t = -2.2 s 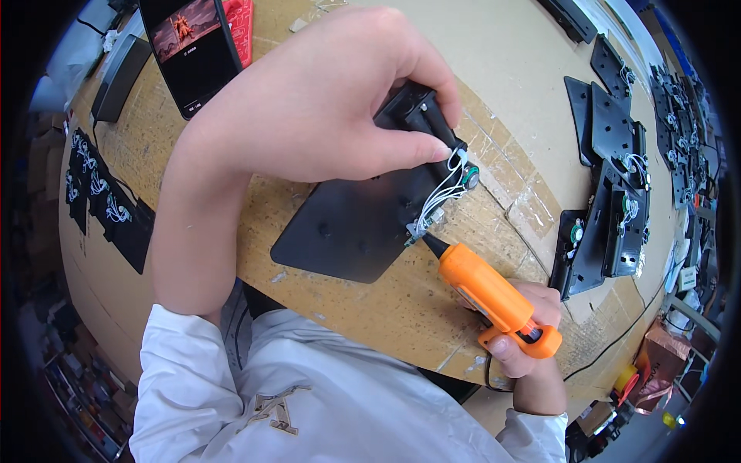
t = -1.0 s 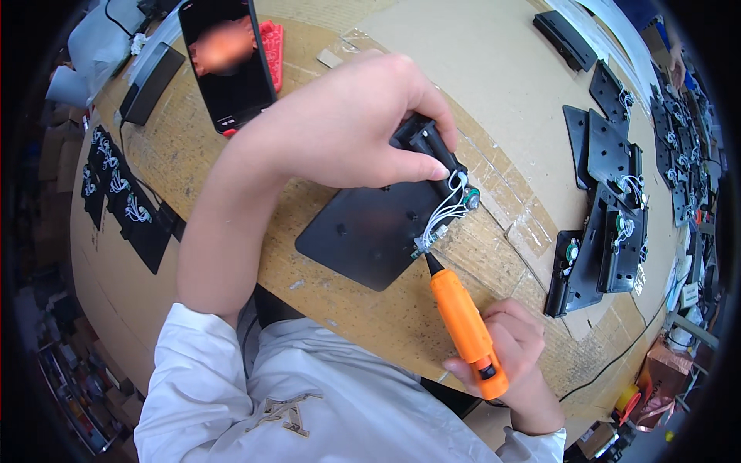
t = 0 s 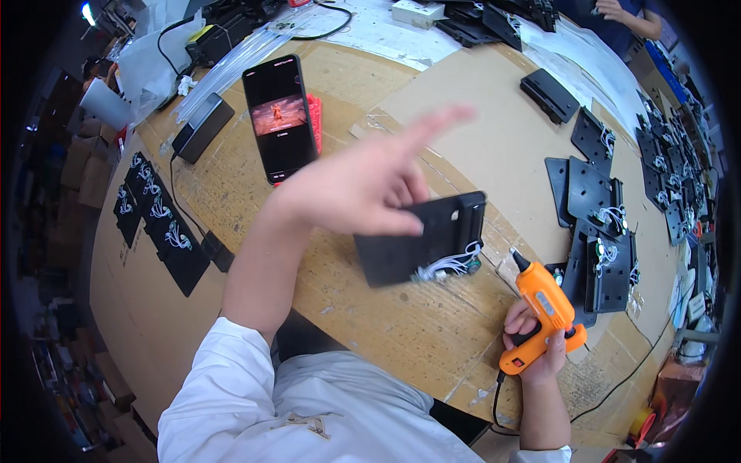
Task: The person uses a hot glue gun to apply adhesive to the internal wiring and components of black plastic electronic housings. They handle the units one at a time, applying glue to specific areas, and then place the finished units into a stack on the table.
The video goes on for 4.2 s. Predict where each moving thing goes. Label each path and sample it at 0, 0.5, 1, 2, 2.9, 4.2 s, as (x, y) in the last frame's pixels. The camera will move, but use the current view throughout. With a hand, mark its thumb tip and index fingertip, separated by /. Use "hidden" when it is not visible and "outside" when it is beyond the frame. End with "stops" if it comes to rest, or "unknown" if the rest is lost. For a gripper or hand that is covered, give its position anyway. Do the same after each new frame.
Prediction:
orange hot glue gun: (545, 300) (546, 296) (520, 311) (512, 313) (506, 284) (527, 285)
black plastic housing with white wires: (421, 238) (439, 229) (464, 219) (487, 202) (493, 214) (466, 190)
left hand: (408, 234)/(459, 126) (395, 222)/(447, 158) (443, 178)/(452, 152) (445, 195)/(458, 179) (455, 208)/(468, 192) (435, 157)/(444, 168)
right hand: (561, 334)/(522, 328) (563, 330)/(523, 323) (520, 351)/(502, 331) (520, 352)/(500, 325) (515, 311)/(499, 298) (528, 318)/(513, 303)

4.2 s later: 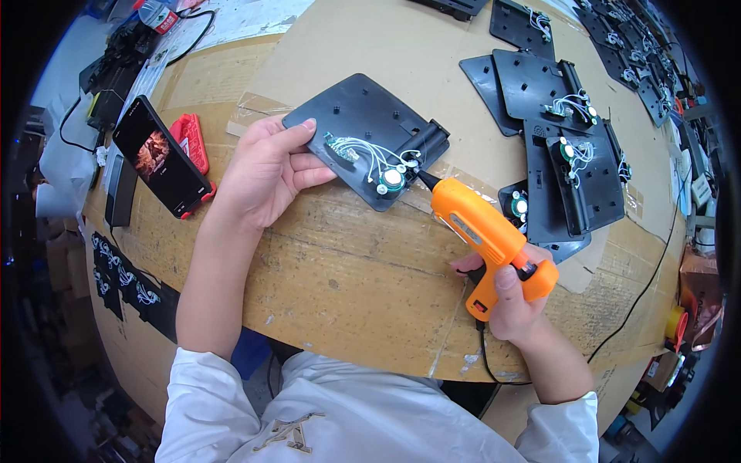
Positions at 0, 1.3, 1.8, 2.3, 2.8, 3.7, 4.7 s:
orange hot glue gun: (479, 226) (478, 223) (488, 218) (485, 213) (500, 209) (494, 212) (508, 198)
black plastic housing with white wires: (365, 137) (362, 136) (368, 137) (370, 143) (268, 49) (131, 301) (122, 304)
left hand: (310, 118)/(330, 124) (306, 119)/(328, 125) (305, 118)/(326, 124) (312, 122)/(332, 127) (163, 109)/(182, 87) (130, 294)/(131, 290) (120, 319)/(134, 313)
right hand: (490, 270)/(471, 250) (488, 263)/(471, 267) (498, 259)/(475, 255) (485, 250)/(479, 251) (502, 239)/(498, 227) (510, 255)/(486, 178) (527, 224)/(513, 200)

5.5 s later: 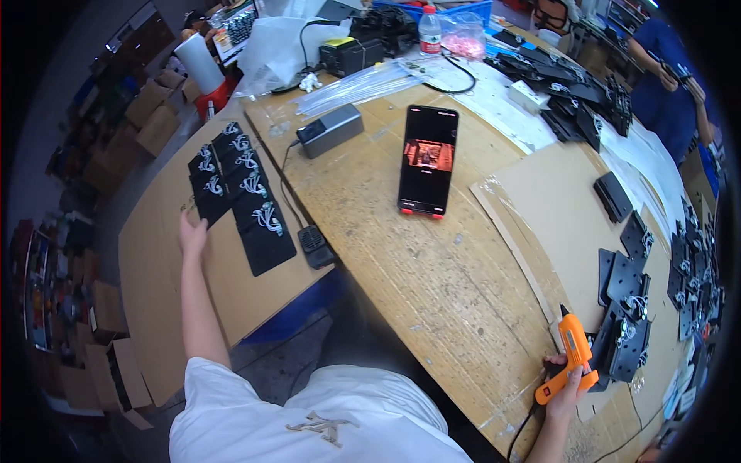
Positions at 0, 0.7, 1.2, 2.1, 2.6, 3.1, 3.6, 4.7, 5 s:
orange hot glue gun: (575, 343) (560, 346) (564, 343) (577, 356) (536, 371) (529, 368) (529, 371) (574, 357) (582, 354)
black plastic housing with white wires: (613, 197) (613, 197) (596, 193) (541, 258) (488, 303) (486, 305) (484, 301) (495, 294) (501, 306)
left hand: (202, 220)/(188, 209) (589, 205)/(601, 199) (589, 204)/(591, 197) (524, 243)/(539, 196) (497, 284)/(519, 274) (500, 284)/(518, 275) (495, 282)/(516, 274) (505, 283)/(544, 229) (506, 301)/(542, 259)
right hand: (578, 367)/(574, 348) (553, 368)/(547, 364) (561, 367)/(557, 352) (576, 389)/(560, 370) (538, 398)/(530, 387) (527, 391)/(527, 385) (526, 394)/(527, 389) (585, 382)/(555, 377) (596, 382)/(561, 374)

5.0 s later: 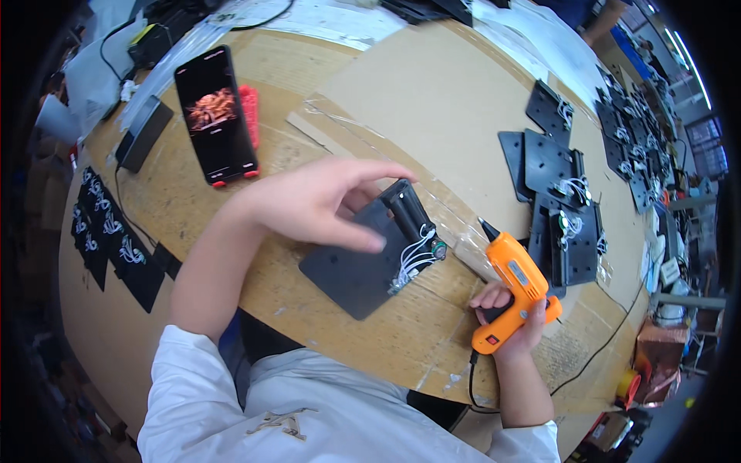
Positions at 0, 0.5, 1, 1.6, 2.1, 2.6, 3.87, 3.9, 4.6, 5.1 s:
orange hot glue gun: (518, 271) (507, 275) (499, 286) (478, 289) (481, 285) (480, 280) (480, 272) stops
black plastic housing with white wires: (370, 252) (385, 191) (392, 179) (402, 185) (403, 180) (401, 170) (398, 175) stops
left hand: (374, 245)/(412, 171) (367, 178)/(383, 100) (360, 146)/(350, 116) (365, 175)/(389, 136) (366, 169)/(391, 133) (353, 142)/(373, 111) (365, 130)/(374, 121) (365, 130)/(373, 121) stops
right hand: (549, 303)/(498, 302) (540, 312)/(489, 304) (522, 327)/(479, 310) (491, 326)/(463, 302) (492, 322)/(466, 302) (489, 317)/(466, 294) (485, 304)/(468, 313) (485, 304)/(469, 314) (481, 306)/(467, 312) (481, 317)/(464, 294)

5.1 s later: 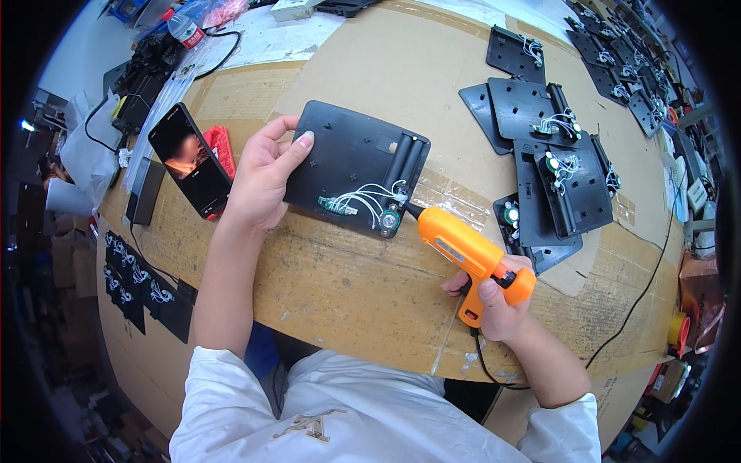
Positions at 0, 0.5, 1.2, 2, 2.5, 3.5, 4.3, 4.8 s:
orange hot glue gun: (462, 243) (465, 243) (473, 244) (474, 233) (515, 209) (517, 199) (514, 206) (505, 239)
black plastic housing with white wires: (354, 167) (354, 166) (361, 165) (363, 182) (310, 175) (148, 339) (153, 321) (146, 326)
left hand: (310, 136)/(315, 126) (308, 135)/(315, 125) (317, 136)/(324, 126) (331, 151)/(343, 137) (241, 174)/(238, 142) (156, 353)/(150, 350) (156, 334)/(158, 335) (142, 317)/(132, 315)
right hand: (474, 288)/(458, 267) (478, 280)/(460, 277) (499, 282)/(469, 271) (479, 270)/(469, 261) (518, 240)/(508, 225) (533, 229)/(521, 219) (528, 232)/(518, 214) (541, 269)/(488, 255)

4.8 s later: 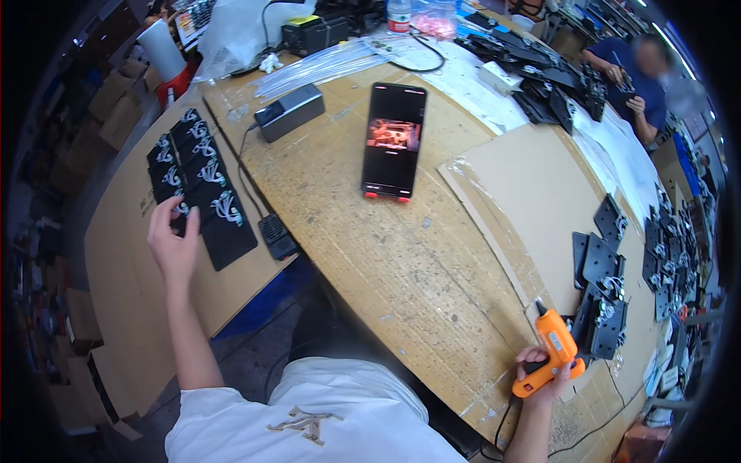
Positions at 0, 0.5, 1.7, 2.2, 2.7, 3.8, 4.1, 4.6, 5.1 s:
orange hot glue gun: (556, 339) (487, 348) (522, 327) (543, 335) (531, 341) (533, 334) (533, 332) stops
black plastic housing with white wires: (607, 325) (607, 325) (521, 303) (505, 275) (511, 277) (505, 271) (505, 270) (496, 265) (493, 263)
left hand: (195, 213)/(184, 204) (572, 306)/(581, 308) (499, 275)/(525, 235) (491, 265)/(514, 248) (484, 266)/(517, 250) (493, 258)/(527, 247) (494, 260)/(528, 248) (494, 255)/(525, 242) (493, 254)/(523, 241)
right hand: (568, 367)/(538, 345) (485, 375)/(495, 373) (517, 350)/(516, 329) (547, 363)/(528, 347) (544, 370)/(513, 353) (546, 363)/(518, 344) (544, 360)/(517, 346) (551, 362)/(521, 335) (543, 356)/(517, 340)

